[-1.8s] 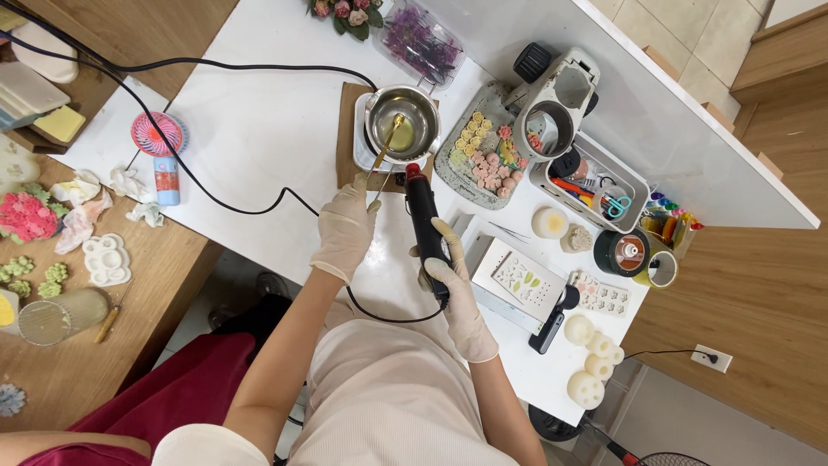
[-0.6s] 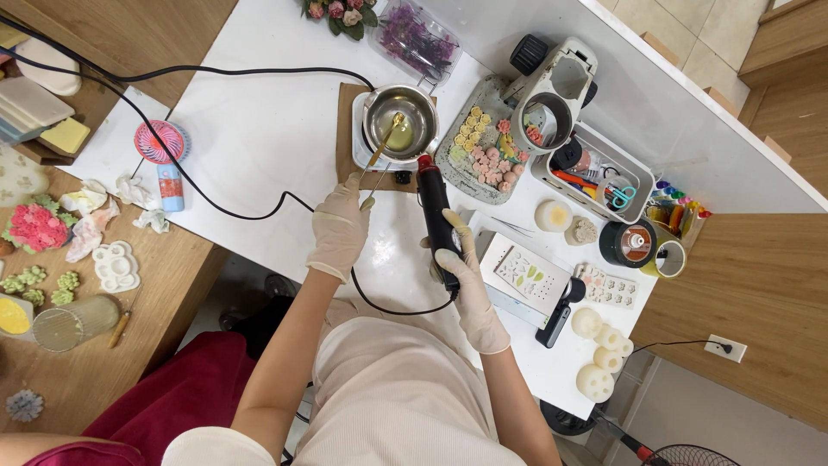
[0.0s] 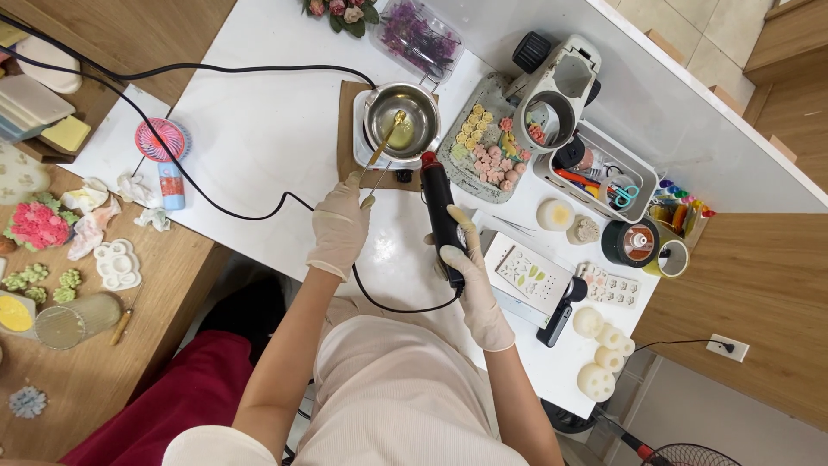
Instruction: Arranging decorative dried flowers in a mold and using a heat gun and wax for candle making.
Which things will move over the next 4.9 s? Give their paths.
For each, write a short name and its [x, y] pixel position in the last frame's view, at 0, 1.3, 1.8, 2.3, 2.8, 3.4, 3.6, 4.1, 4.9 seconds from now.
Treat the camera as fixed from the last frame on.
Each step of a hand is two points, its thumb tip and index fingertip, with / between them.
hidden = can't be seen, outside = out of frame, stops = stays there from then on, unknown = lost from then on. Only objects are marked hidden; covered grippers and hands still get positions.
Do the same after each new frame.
black heat gun with red nozzle: [442, 217] [440, 217] [433, 221] [423, 225] stops
left hand: [368, 201]/[354, 177] [368, 201]/[353, 178] [375, 204]/[358, 180] [387, 209]/[366, 187] stops
right hand: [444, 252]/[448, 211] [446, 250]/[448, 208] [438, 251]/[439, 210] [428, 249]/[430, 210] stops

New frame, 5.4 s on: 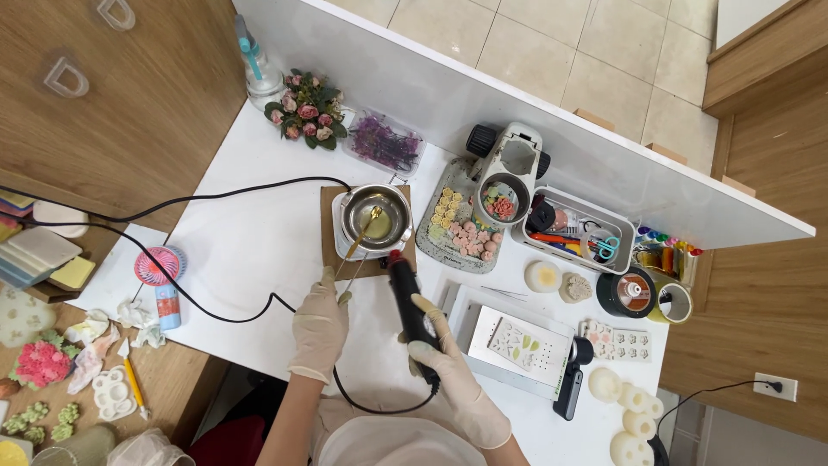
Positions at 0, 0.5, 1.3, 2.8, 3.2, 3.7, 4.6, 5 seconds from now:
black heat gun with red nozzle: [411, 311] [415, 307] [424, 321] [430, 338] [408, 374] [365, 338] [405, 345] [405, 345]
steel melting pot with wire handle: [376, 217] [378, 222] [379, 228] [391, 244] stops
dark handheld mini fan: [576, 373] [576, 373] [576, 373] [576, 373] [576, 373] [576, 373] [595, 382] [636, 418]
left hand: [343, 296]/[326, 269] [326, 287]/[315, 266] [308, 276]/[301, 254] [374, 310]/[349, 307] [397, 349]/[399, 351] [379, 344]/[366, 321] [435, 361]/[430, 334] [434, 356]/[429, 322]
right hand: [412, 349]/[415, 299] [423, 358]/[419, 299] [444, 379]/[427, 314] [420, 398]/[424, 336] outside/[415, 371] [560, 437]/[545, 406] [592, 395]/[587, 394] [626, 434]/[622, 417]

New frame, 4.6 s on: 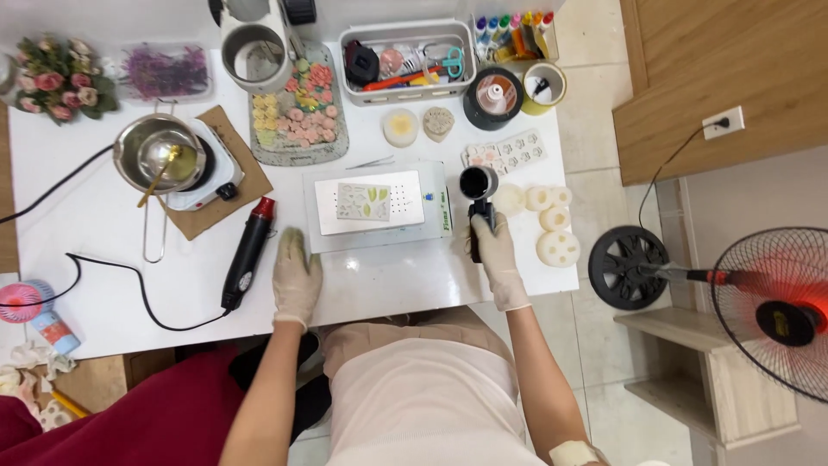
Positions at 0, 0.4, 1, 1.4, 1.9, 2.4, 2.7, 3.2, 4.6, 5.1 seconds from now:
dark handheld mini fan: [480, 203] [493, 217] [438, 229] [436, 233] [435, 228] [420, 231] [424, 227] [431, 222] stops
right hand: [477, 217]/[476, 219] [485, 238]/[484, 224] [425, 250]/[439, 224] [431, 245]/[437, 227] [432, 237]/[437, 231] [417, 244]/[426, 227] [419, 240]/[427, 221] stops

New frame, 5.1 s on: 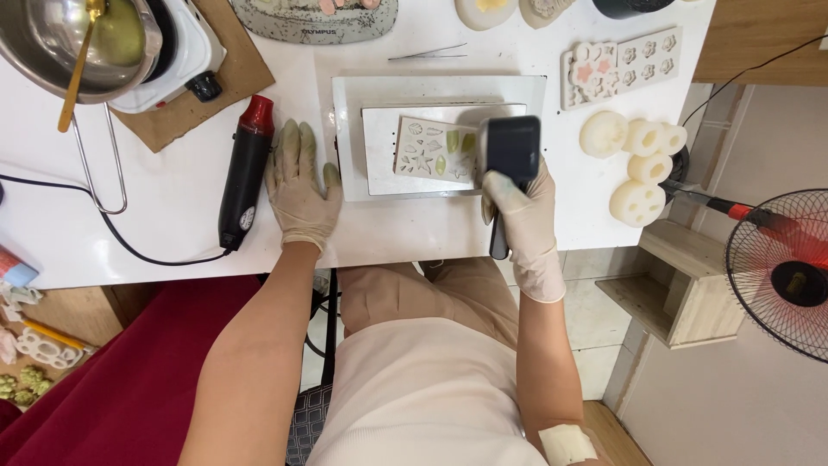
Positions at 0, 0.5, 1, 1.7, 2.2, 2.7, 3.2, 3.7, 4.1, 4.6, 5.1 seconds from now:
dark handheld mini fan: [508, 166] [520, 160] [512, 158] [504, 163] [509, 164] [512, 164] [498, 166] [499, 156] [493, 150] [482, 143] [487, 133]
left hand: [329, 168]/[303, 125] [328, 168]/[301, 123] [328, 167]/[302, 124] [328, 167]/[303, 124] [327, 167]/[301, 124] [325, 166]/[300, 123] [325, 165]/[299, 121] [326, 162]/[300, 117] [325, 160]/[299, 115] [323, 153]/[298, 110] [323, 150]/[296, 106]
right hand: [484, 178]/[492, 156] [494, 173]/[495, 162] [494, 168]/[494, 164] [492, 166]/[495, 157] [499, 165]/[495, 165] [500, 166]/[494, 171] [482, 171]/[484, 155] [477, 161]/[483, 147] [476, 152]/[481, 139] [465, 149]/[472, 126] [470, 142]/[474, 130]

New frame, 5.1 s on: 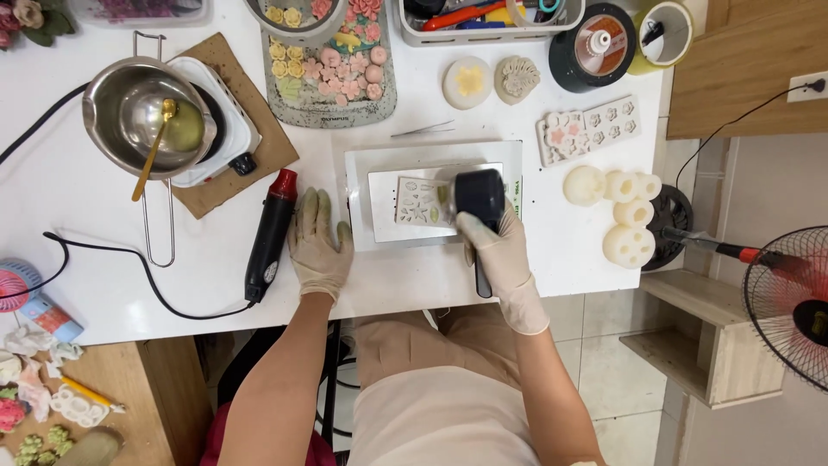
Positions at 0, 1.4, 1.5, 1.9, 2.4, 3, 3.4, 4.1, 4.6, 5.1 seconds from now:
dark handheld mini fan: [477, 210] [485, 194] [476, 195] [478, 196] [475, 189] [482, 183] [478, 173] [477, 174] [476, 176] [471, 177]
left hand: [341, 225]/[320, 192] [337, 211]/[316, 179] [337, 211]/[317, 179] [335, 212]/[314, 180] [336, 210]/[316, 178] [337, 203]/[316, 170] stops
right hand: [462, 218]/[466, 207] [468, 187]/[466, 202] [462, 189]/[461, 199] [464, 189]/[462, 198] [464, 179]/[464, 195] [468, 172]/[470, 193] [467, 165]/[467, 184] [469, 163]/[469, 184] [466, 163]/[469, 184] [460, 169]/[463, 182]

